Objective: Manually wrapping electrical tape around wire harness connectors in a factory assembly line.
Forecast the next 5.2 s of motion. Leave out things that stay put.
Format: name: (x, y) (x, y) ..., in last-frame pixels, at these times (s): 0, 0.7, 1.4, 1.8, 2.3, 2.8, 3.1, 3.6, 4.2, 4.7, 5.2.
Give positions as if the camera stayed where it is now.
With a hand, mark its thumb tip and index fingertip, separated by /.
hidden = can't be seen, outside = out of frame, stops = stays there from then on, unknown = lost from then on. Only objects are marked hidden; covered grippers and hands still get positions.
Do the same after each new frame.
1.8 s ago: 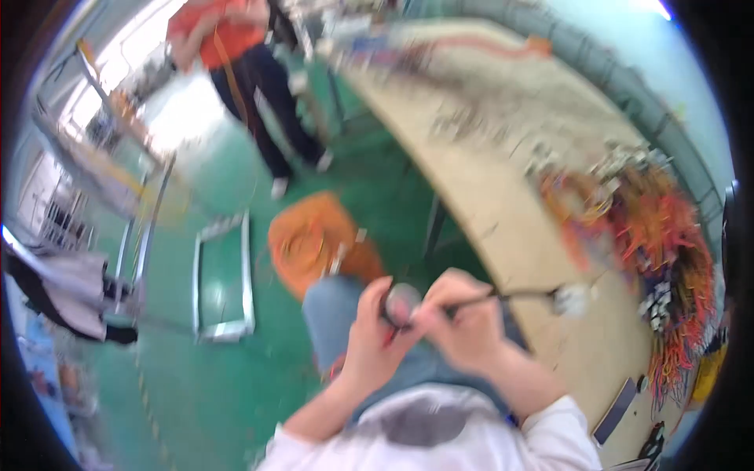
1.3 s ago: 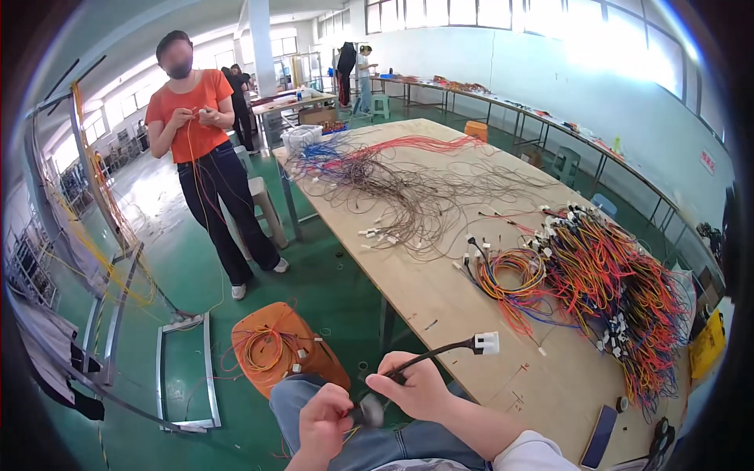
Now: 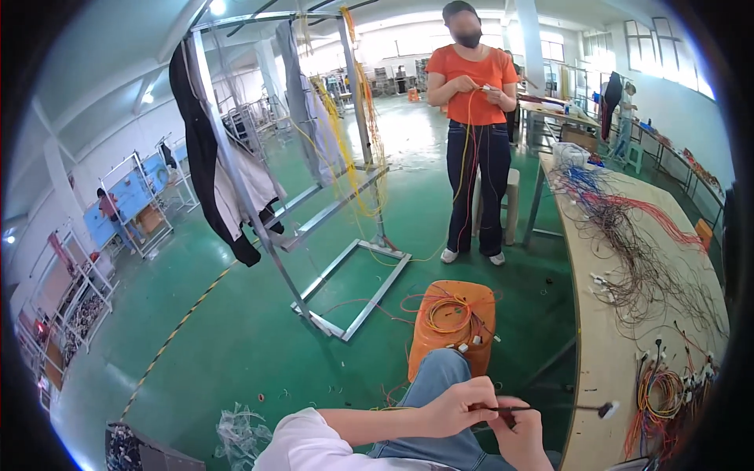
black electrical tape roll: (507, 418) (622, 421) (609, 435) stops
multicolored wire harness with black taped end: (497, 409) (382, 353) (467, 414) (486, 404) (483, 382) (491, 385) (455, 374) (455, 380) (477, 381) (459, 349) (374, 384)
left hand: (495, 413)/(492, 411) (393, 335)/(397, 330) (480, 425)/(485, 419) (478, 429)/(491, 426) (489, 390)/(488, 400) (488, 406)/(486, 416) (468, 361)/(470, 374) (467, 354)/(475, 362) (474, 401)/(471, 413) (455, 359)/(460, 370) (316, 331)/(321, 337)
right hand: (497, 411)/(498, 402) (623, 422)/(632, 411) (498, 448)/(491, 446) (512, 376)/(505, 372) (492, 387)/(485, 388) (521, 350)/(523, 360) (528, 364)/(526, 365) (458, 411)/(466, 399) (532, 358)/(533, 351) (444, 325)/(447, 340) (404, 411)/(414, 430)

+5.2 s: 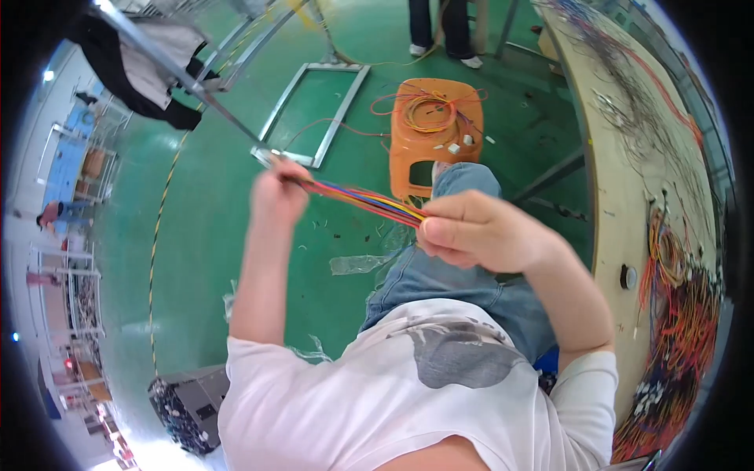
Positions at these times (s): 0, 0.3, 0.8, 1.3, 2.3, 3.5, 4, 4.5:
multicolored wire harness with black taped end: (365, 203) (414, 255) (208, 57) (230, 131) (359, 176) (301, 147) (361, 167) (266, 135)
left hand: (276, 158)/(283, 163) (312, 279)/(342, 237) unknown
right hand: (422, 232)/(438, 259) (492, 256)/(522, 295) (341, 151)/(371, 183) (374, 171)/(390, 181) (390, 190)/(396, 193) (387, 187)/(397, 187) (394, 153)/(412, 169) (447, 163)/(459, 173)

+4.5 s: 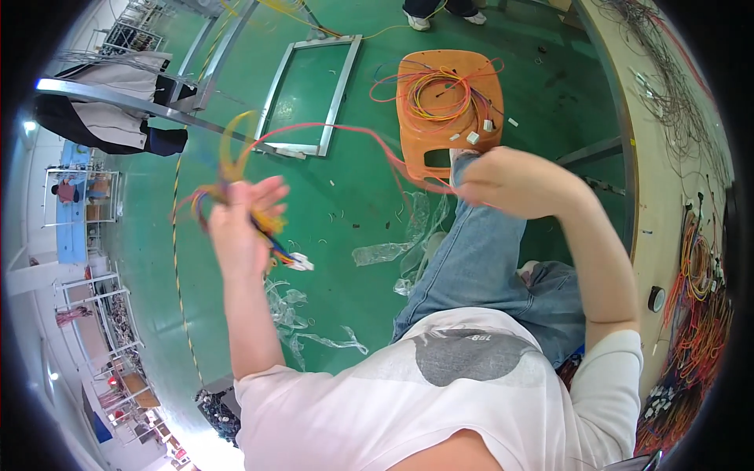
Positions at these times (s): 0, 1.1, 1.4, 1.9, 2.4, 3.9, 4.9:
multicolored wire harness with black taped end: (242, 194) (227, 207) (400, 182) (285, 205) (362, 180) (501, 160) (546, 288)
left hand: (238, 181)/(254, 186) (219, 193)/(237, 197) (371, 162)/(387, 184) (217, 196)/(230, 206) (296, 156)/(319, 191) (518, 139)/(473, 183) (525, 283)/(527, 255)
right hand: (471, 189)/(485, 196) (513, 177)/(513, 180) (410, 177)/(419, 174) (586, 172)/(587, 183) (521, 229)/(532, 220) (606, 226)/(589, 191) (647, 237)/(646, 207)

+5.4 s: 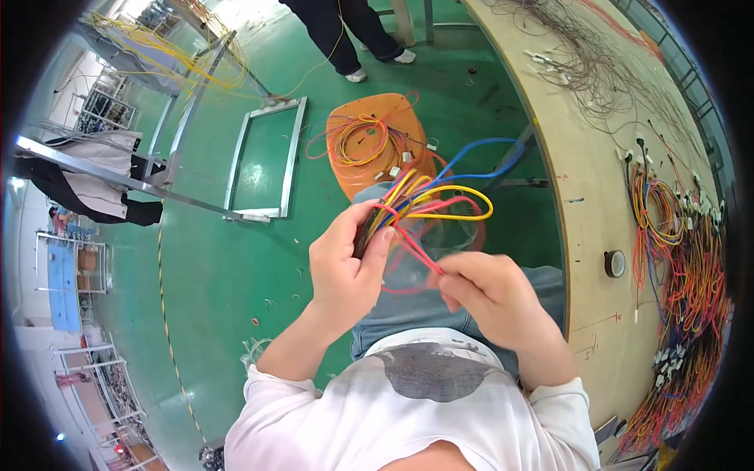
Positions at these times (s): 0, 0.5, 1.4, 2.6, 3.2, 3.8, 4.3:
multicolored wire harness with black taped end: (412, 218) (440, 208) (414, 201) (471, 263) (479, 246) (479, 260) (443, 265)
left hand: (389, 233)/(380, 209) (426, 239)/(416, 219) (422, 255)/(428, 221) (442, 232)/(449, 261) (469, 268)/(472, 268) (437, 317)/(455, 309) (407, 297)/(403, 301)
right hand: (440, 283)/(433, 278) (439, 267)/(450, 255) (446, 228)/(446, 209) (509, 177)/(500, 187) (540, 172)/(531, 214) (555, 252)/(557, 292) (511, 272)/(521, 240)

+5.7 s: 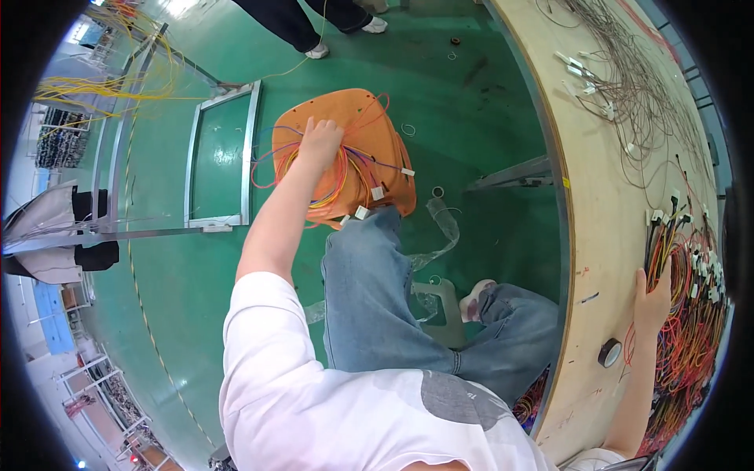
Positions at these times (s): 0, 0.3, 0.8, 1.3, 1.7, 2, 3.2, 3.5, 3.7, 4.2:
black electrical tape roll: (609, 353) (609, 353) (604, 341) (599, 349) (594, 372) (608, 409) (597, 398) (602, 404) (600, 401) (605, 407)
multicolored wire harness with black taped end: hidden (666, 270) (672, 302) stops
coiled multicolored wire harness: (318, 171) (318, 181) (560, 416) (586, 308) (596, 319) (597, 319) (586, 310) (586, 309) (592, 316) (587, 294)
left hand: (327, 144)/(333, 134) (303, 160)/(300, 151) (603, 375)/(567, 353) (539, 350)/(559, 347) (544, 386)/(576, 370) (576, 383)/(597, 376) (578, 378)/(585, 374) (576, 377)/(587, 375) (577, 378)/(593, 370) (553, 357)/(572, 347)

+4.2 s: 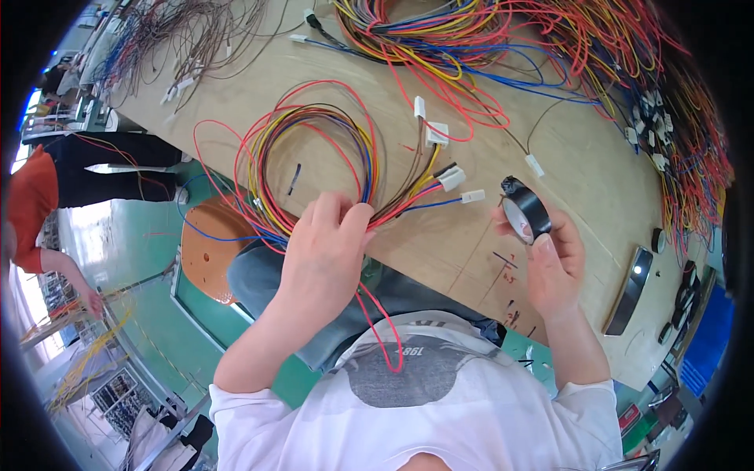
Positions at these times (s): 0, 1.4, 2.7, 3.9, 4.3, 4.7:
black electrical tape roll: (525, 212) (478, 239) hidden (442, 254) (449, 257) (452, 258)
coiled multicolored wire harness: (312, 171) (319, 178) (322, 172) (327, 158) (315, 170) (322, 168)
left hand: (369, 241)/(367, 215) (441, 207)/(448, 203) (429, 207)/(433, 200) (443, 192)/(437, 191) (437, 197)/(435, 194) (445, 201)/(445, 192)
right hand: (542, 240)/(526, 217) (486, 264)/(477, 253) (442, 255)/(456, 256) (452, 225)/(447, 238) (459, 218)/(452, 234) (461, 220)/(459, 239)

